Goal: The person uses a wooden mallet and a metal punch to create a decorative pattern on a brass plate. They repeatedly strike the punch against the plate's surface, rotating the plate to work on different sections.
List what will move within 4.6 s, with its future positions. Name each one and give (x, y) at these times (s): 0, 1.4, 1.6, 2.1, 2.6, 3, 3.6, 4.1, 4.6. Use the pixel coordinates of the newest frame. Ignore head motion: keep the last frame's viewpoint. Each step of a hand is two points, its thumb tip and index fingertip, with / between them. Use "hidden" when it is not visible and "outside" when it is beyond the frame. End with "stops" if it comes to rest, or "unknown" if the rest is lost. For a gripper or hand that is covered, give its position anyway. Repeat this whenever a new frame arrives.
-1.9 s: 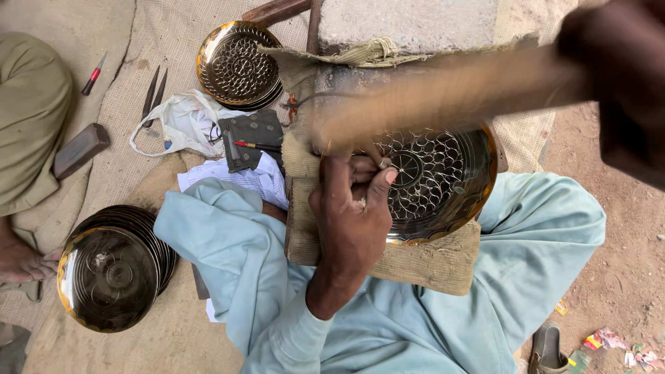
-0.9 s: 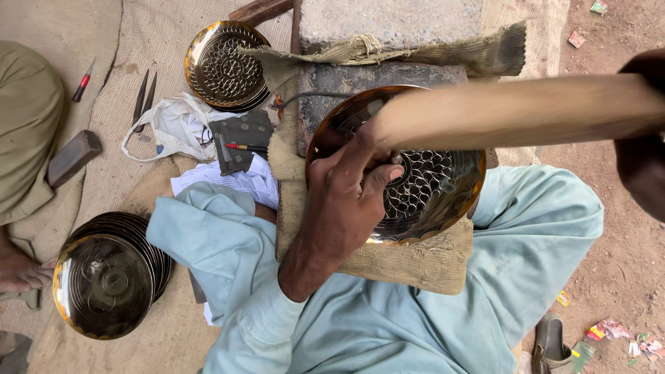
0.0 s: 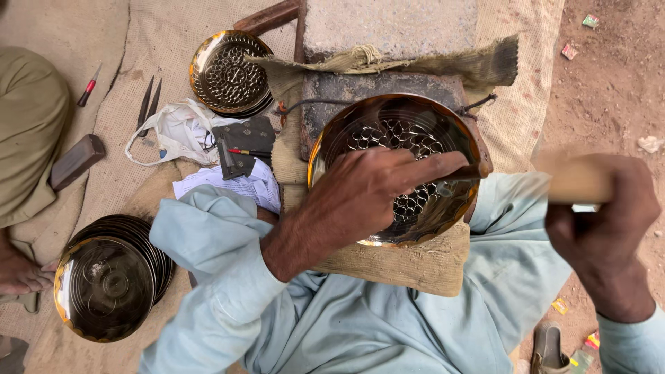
wooden mallet: (575, 179) (489, 118) (462, 103) (449, 91) (535, 114) (607, 141) (619, 220) (576, 180) (563, 164)
metal punch: (460, 173) (399, 151) (382, 152) (375, 150) (415, 148) (433, 152) (466, 184) (303, 139) (347, 124)
left hand: (395, 183)/(455, 154) (390, 170)/(402, 118) (391, 170)/(378, 130) (389, 173)/(370, 138) (403, 176)/(407, 136) (396, 173)/(438, 128) (411, 187)/(469, 169) (316, 171)/(299, 114) (364, 165)/(359, 122)
right hand: (564, 182)/(583, 167) (560, 143)/(568, 87) (565, 112)/(550, 50) (562, 107)/(546, 50) (597, 156)/(607, 129) (585, 180)/(596, 176) (559, 213)/(579, 214) (549, 220)/(581, 212) (538, 209)/(567, 185)

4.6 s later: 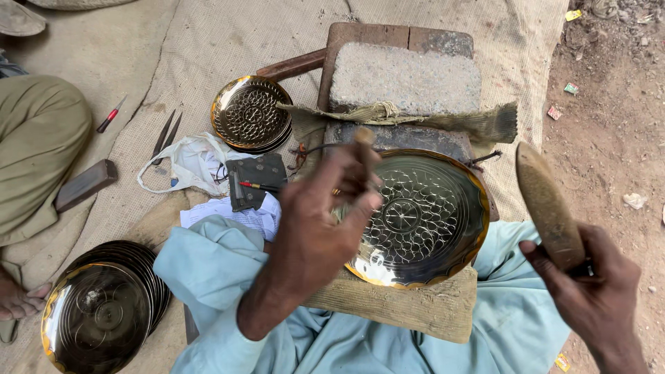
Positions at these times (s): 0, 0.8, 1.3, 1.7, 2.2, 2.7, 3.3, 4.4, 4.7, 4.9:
wooden mallet: (550, 210) (577, 84) (455, 156) (484, 185) (540, 187) (594, 253) (538, 242) (537, 215) (551, 195) (538, 201)
metal punch: (365, 159) (414, 176) (382, 198) (394, 202) (417, 190) (469, 215) (460, 213) (332, 163) (405, 183) (430, 193)
left hand: (376, 196)/(375, 158) (397, 203)/(416, 158) (394, 206)/(380, 191) (402, 208)/(395, 183) (406, 203)/(427, 154) (417, 212)/(480, 197) (413, 216)/(463, 202) (332, 193)/(327, 149) (403, 209)/(414, 162) (400, 208)/(439, 169)
right hand: (529, 251)/(554, 229) (571, 162)/(581, 112) (564, 146)/(532, 104) (588, 212)/(579, 162) (592, 220)/(600, 204) (555, 267)/(570, 267) (555, 257)/(567, 250) (526, 257)/(554, 227) (537, 242)/(568, 206) (548, 236)/(573, 202)

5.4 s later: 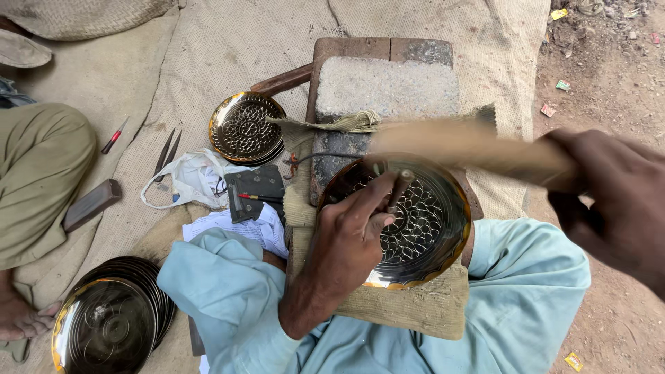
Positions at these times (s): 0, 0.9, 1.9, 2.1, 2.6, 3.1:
wooden mallet: (483, 153) (501, 162) (582, 250) (558, 266) (520, 214) (525, 202)
metal punch: (400, 188) (398, 195) (447, 224) (450, 235) (305, 193) (396, 189)
left hand: (382, 214)/(395, 174) (390, 219)/(397, 175) (399, 232)/(448, 212) (391, 232)/(451, 217) (314, 230)/(296, 187) (391, 219)/(403, 168)
right hand: (542, 181)/(544, 133) (555, 191)/(574, 158) (522, 268)/(541, 262) (524, 273)/(539, 258) (523, 259)/(543, 232) (523, 248)/(544, 216)

